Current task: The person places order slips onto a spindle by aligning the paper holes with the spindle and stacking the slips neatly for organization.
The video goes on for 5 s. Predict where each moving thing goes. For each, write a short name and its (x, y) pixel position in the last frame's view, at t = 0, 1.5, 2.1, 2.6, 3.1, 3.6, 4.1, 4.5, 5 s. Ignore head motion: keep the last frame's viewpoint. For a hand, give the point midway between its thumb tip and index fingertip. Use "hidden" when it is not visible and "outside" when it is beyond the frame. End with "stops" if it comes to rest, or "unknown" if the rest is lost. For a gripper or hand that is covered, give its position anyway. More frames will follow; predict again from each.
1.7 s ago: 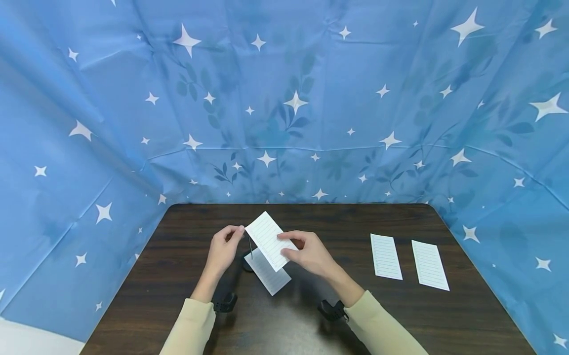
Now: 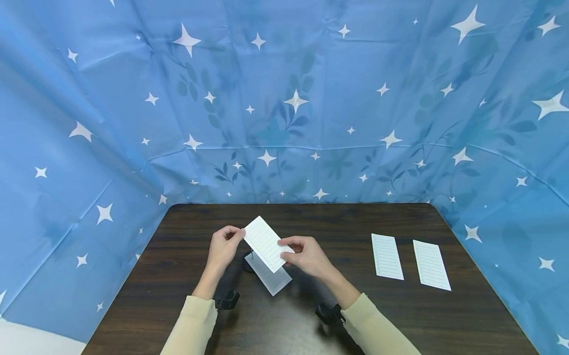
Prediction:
white lined order slip: (268, 244) (268, 248) (269, 253) (268, 257) (268, 260) (269, 262) (269, 264) (269, 266) (269, 268)
left hand: (247, 232) (248, 236) (248, 243) (250, 246) (250, 249) (251, 252) (251, 254) stops
right hand: (283, 250) (284, 255) (283, 260) (282, 264) (282, 266) (284, 268) (284, 270) stops

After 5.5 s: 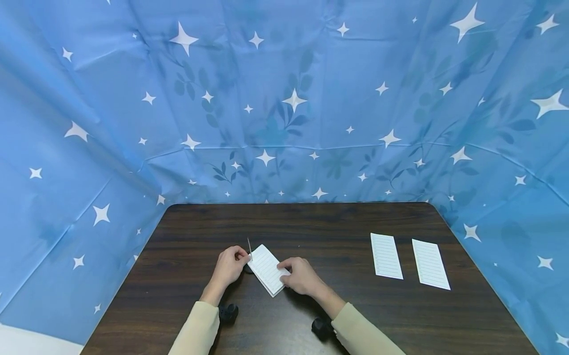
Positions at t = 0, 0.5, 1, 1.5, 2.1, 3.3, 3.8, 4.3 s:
right hand: (285, 275) (286, 275) (287, 273) (291, 274) (292, 274) (308, 267) (314, 265) (321, 260)

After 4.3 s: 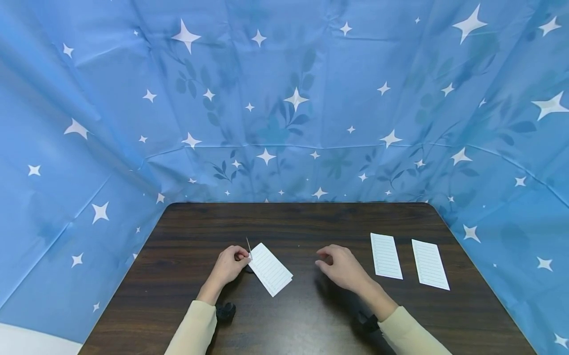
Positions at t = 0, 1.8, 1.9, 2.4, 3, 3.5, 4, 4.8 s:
right hand: (322, 260) (353, 254) (354, 254) (363, 255) (373, 254) (383, 253) (392, 255) (397, 260)

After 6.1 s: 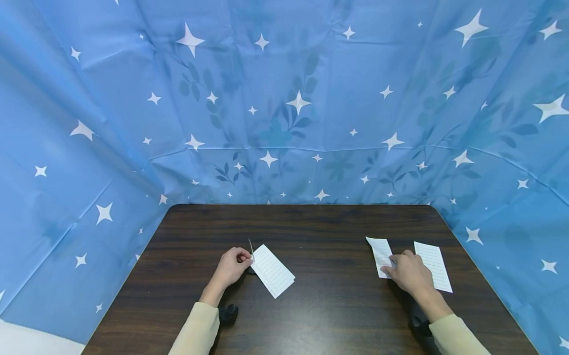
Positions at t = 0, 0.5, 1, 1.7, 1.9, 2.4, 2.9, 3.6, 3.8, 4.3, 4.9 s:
white lined order slip: (382, 256) (380, 255) (377, 254) (376, 252) (374, 252) (371, 254) (365, 252) (355, 251) (352, 250) (347, 250) (341, 249)
right hand: (394, 267) (393, 264) (393, 261) (389, 259) (388, 258) (387, 259) (381, 257) (371, 256) (368, 255) (362, 255) (356, 254)

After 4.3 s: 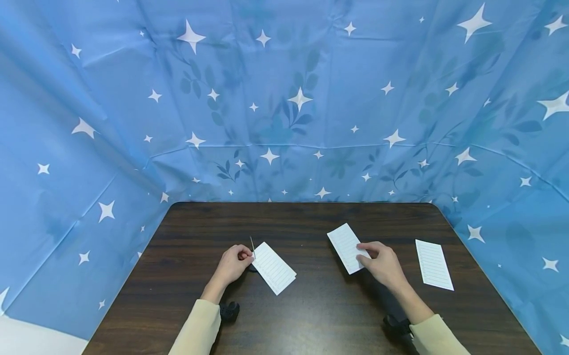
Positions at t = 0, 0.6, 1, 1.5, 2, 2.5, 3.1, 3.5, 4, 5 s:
white lined order slip: (349, 248) (342, 247) (339, 246) (333, 244) (328, 243) (322, 241) (315, 238) (309, 237) (304, 236) (288, 235)
right hand: (363, 253) (357, 252) (354, 251) (348, 249) (343, 248) (337, 247) (329, 244) (325, 243) (320, 242) (303, 241)

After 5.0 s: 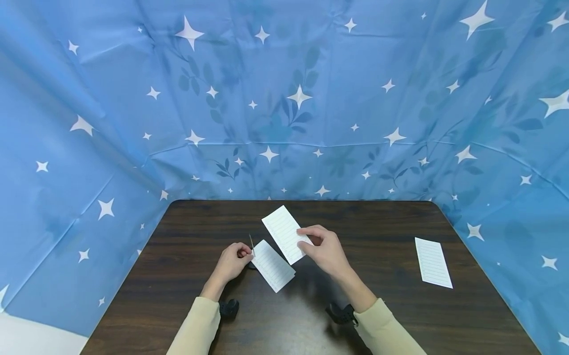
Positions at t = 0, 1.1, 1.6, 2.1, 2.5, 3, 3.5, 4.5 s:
white lined order slip: (287, 234) (278, 235) (276, 236) (275, 237) (273, 238) (270, 239) stops
left hand: (255, 256) (255, 255) (251, 247) (247, 235) (248, 229) stops
right hand: (302, 239) (294, 240) (292, 240) (291, 241) (290, 242) (285, 243) stops

